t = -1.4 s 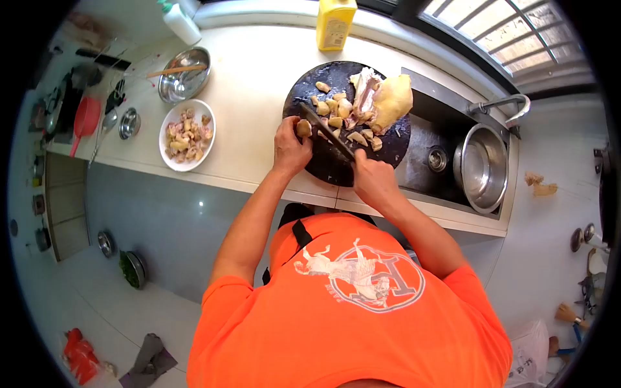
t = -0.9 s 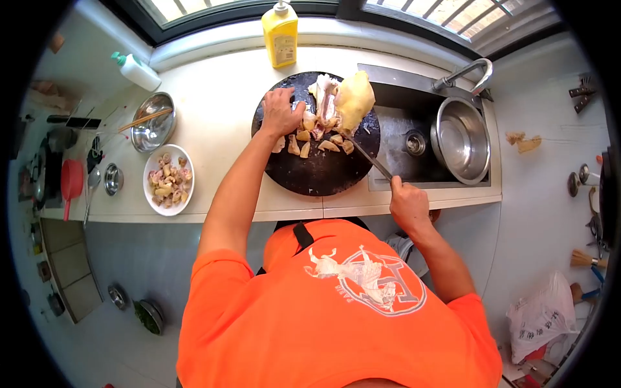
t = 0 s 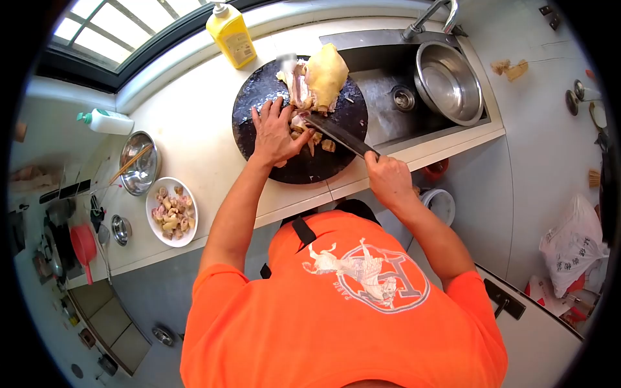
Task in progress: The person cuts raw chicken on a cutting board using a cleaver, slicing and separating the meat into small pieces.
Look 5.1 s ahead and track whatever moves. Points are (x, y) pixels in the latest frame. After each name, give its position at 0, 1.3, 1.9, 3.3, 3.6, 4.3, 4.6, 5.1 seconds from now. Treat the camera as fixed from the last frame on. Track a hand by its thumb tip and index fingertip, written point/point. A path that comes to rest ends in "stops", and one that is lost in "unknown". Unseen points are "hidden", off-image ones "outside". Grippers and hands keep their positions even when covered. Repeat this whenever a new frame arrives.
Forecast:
cleaver with wooden handle: (340, 136) (319, 165) (254, 172) (298, 135) stops
bunch of chopped chicken chunks: (307, 134) (306, 145) (230, 155) (171, 211) stops
left hand: (311, 134)/(294, 107) (324, 159)/(301, 122) (235, 158)/(210, 150) (240, 148)/(239, 142) (299, 146)/(301, 144) (332, 149)/(333, 149) (334, 138)/(336, 138) (383, 97)/(372, 91)
right hand: (375, 167)/(376, 160) (324, 179)/(324, 180) (257, 185)/(261, 184) (359, 125)/(363, 126) (392, 101)/(394, 102) (395, 98)/(397, 99) (396, 96)/(401, 95) (392, 82)/(386, 80)

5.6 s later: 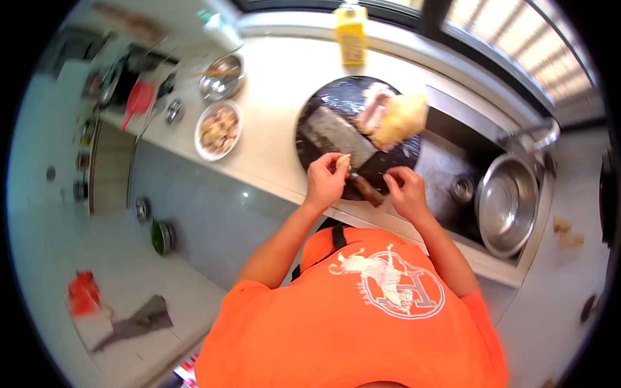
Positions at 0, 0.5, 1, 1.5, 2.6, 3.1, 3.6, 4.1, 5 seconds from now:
cleaver with wooden handle: (343, 144) (340, 143) (336, 148) (375, 172) (381, 156) (380, 145) (340, 109) (339, 115) (361, 130)
small chicken chunk: (343, 162) (209, 128) hidden hidden hidden hidden hidden hidden hidden
long bony chicken section: (374, 107) (374, 107) (374, 107) (378, 105) (329, 130) (331, 126) (332, 144) (329, 141) (329, 140)
left hand: (345, 160)/(344, 158) (222, 133)/(220, 130) (281, 98)/(278, 97) (384, 111)/(366, 106) (327, 166)/(323, 145) (336, 146)/(322, 129) (340, 154)/(323, 145) (337, 153)/(322, 144) (312, 132)/(309, 121)
right hand: (387, 177)/(388, 176) (347, 186)/(354, 175) (351, 192)/(352, 177) (386, 217)/(392, 202) (395, 195)/(402, 180) (393, 172)/(399, 165) (360, 147)/(363, 136) (355, 145)/(359, 134) (374, 161)/(382, 152)

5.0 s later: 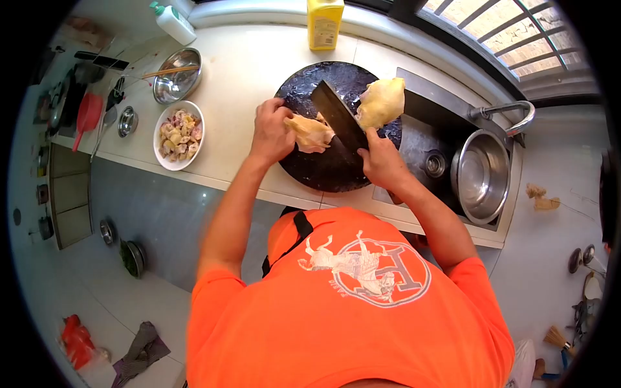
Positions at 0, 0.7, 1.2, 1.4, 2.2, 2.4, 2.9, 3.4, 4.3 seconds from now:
cleaver with wooden handle: (342, 118) (314, 105) (315, 109) (310, 98) (317, 134) (319, 135) (334, 134) (325, 92) (312, 105)
long bony chicken section: (310, 133) (299, 130) (297, 129) (299, 128) (306, 142) (309, 148) (316, 149) (315, 135) (306, 137)
left hand: (290, 125)/(286, 114) (307, 140)/(295, 140) (307, 139)/(293, 138) (307, 140)/(293, 139) (293, 144)/(293, 117) (296, 160)/(287, 139) (315, 163)/(304, 149) (312, 154)/(305, 138) (304, 153)/(298, 142)
right hand: (361, 151)/(369, 141) (342, 140)/(348, 129) (342, 138)/(346, 127) (342, 132)/(346, 120) (345, 164)/(349, 158) (351, 164)/(353, 157) (359, 164)/(367, 161) (352, 134)/(363, 125) (349, 139)/(347, 125)

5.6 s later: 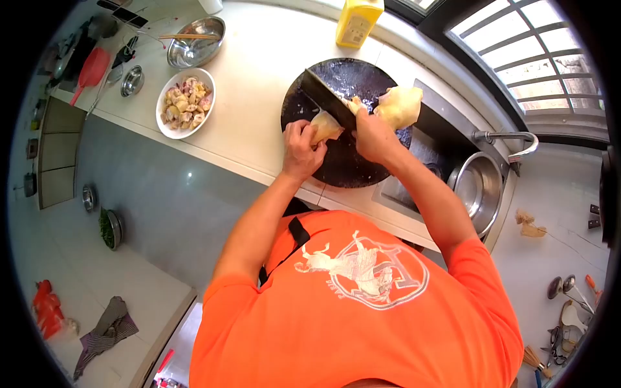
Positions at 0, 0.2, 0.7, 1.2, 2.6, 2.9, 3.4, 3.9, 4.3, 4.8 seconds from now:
cleaver with wooden handle: (330, 100) (352, 116) (331, 97) (327, 100) (333, 102) (348, 118) (348, 71) (337, 133) (351, 106) (339, 136)
long bony chicken section: (324, 128) (321, 125) (324, 127) (323, 127) (325, 126) (313, 123) (322, 130) (325, 165) (330, 154) (334, 163)
left hand: (319, 140)/(316, 128) (318, 140)/(312, 127) (317, 141)/(313, 128) (317, 139)/(312, 127) (321, 139)/(315, 127) (311, 136)/(302, 127) (324, 144)/(316, 135) (316, 132)/(304, 130) (334, 161)/(321, 152) (340, 165)/(327, 154)
right hand: (357, 131)/(364, 122) (374, 148)/(383, 137) (355, 130)/(365, 121) (354, 131)/(362, 121) (359, 134)/(366, 120) (373, 147)/(381, 135) (361, 127)/(371, 118) (357, 174)/(366, 163) (364, 151)/(378, 144) (356, 181)/(365, 170)

